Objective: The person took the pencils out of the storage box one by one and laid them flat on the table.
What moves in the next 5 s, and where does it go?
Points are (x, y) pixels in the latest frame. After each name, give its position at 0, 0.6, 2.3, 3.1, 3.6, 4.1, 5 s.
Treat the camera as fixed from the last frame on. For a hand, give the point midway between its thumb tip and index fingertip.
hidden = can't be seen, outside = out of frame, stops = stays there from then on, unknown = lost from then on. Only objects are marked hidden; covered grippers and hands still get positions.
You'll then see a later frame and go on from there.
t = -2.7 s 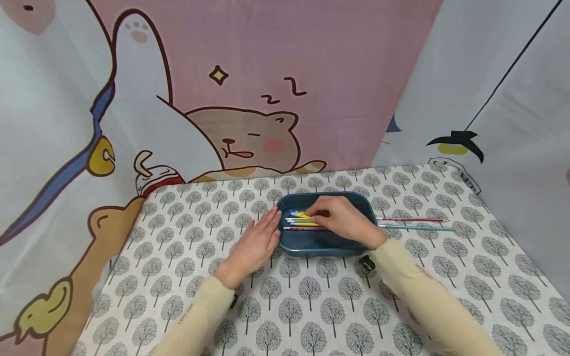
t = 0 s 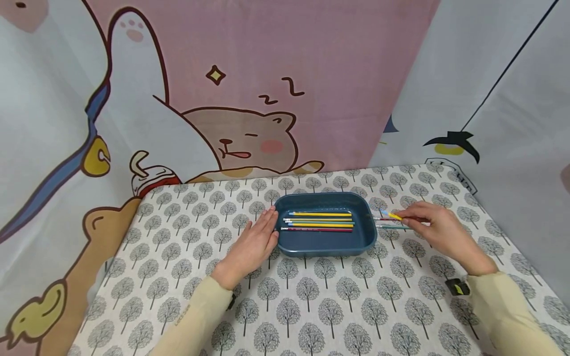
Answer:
yellow pencil with blue eraser: (404, 220) (407, 226) (403, 233) (403, 233) (403, 233) (415, 235) (415, 235)
right hand: (407, 219) (411, 227) (401, 233) (401, 233) (400, 234) (400, 228) (367, 209)

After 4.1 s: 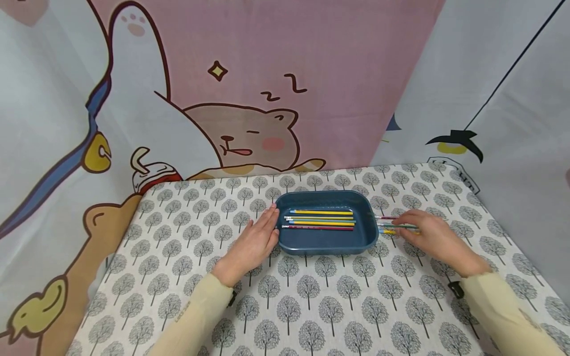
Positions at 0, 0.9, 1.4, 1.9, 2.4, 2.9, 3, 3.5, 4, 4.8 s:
right hand: (402, 228) (369, 207) (335, 209) (311, 212) (300, 214) (299, 221) (299, 222) (300, 228) (303, 232) (307, 233)

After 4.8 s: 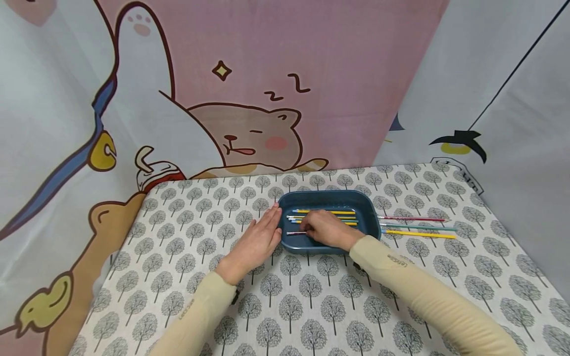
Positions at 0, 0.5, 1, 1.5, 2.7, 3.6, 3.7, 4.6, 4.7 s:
red pencil with white eraser: (313, 232) (314, 231) (314, 229) (319, 221) (339, 207) (376, 206) (381, 207) (409, 218) (412, 221)
right hand: (310, 232) (312, 232) (312, 228) (314, 220) (342, 207) (380, 207) (385, 207) (413, 218) (416, 220)

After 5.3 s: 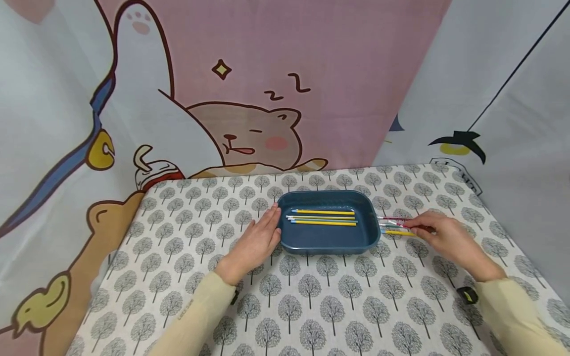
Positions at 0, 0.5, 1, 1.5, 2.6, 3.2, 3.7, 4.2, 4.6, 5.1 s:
red pencil with white eraser: (411, 228) (408, 234) (407, 237) (407, 239) (407, 240) (409, 240) (424, 243) stops
right hand: (417, 230) (412, 236) (409, 238) (409, 240) (408, 240) (410, 242) (415, 233) (406, 218) (387, 211) (359, 212)

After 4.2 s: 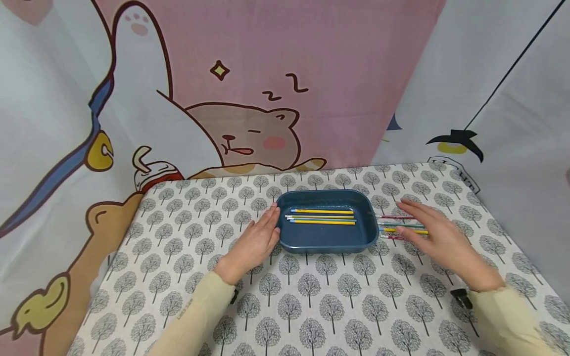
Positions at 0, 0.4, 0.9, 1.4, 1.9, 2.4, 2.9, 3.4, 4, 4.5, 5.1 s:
yellow pencil with blue eraser: (322, 222) (322, 222) (322, 222) (322, 222) (322, 222) (322, 222) (322, 222) (318, 226) (318, 232) stops
right hand: (404, 217) (385, 210) (357, 211) (329, 211) (312, 215) (305, 220) (304, 225) (306, 228) (310, 231) stops

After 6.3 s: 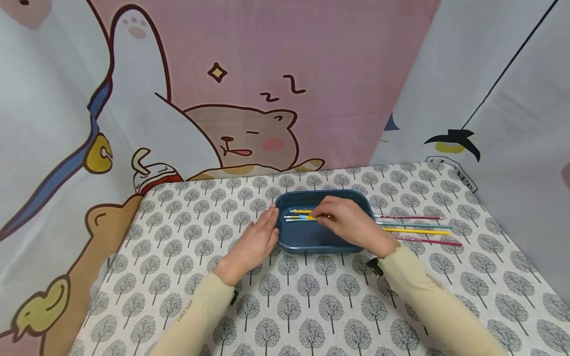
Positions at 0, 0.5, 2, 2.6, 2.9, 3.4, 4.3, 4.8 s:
yellow pencil with blue eraser: (325, 220) (337, 218) (403, 228) (405, 235) (407, 237) (409, 240) (408, 245) (407, 247)
right hand: (319, 219) (334, 218) (402, 228) (409, 237) (411, 238) (410, 241) (403, 244) (403, 244)

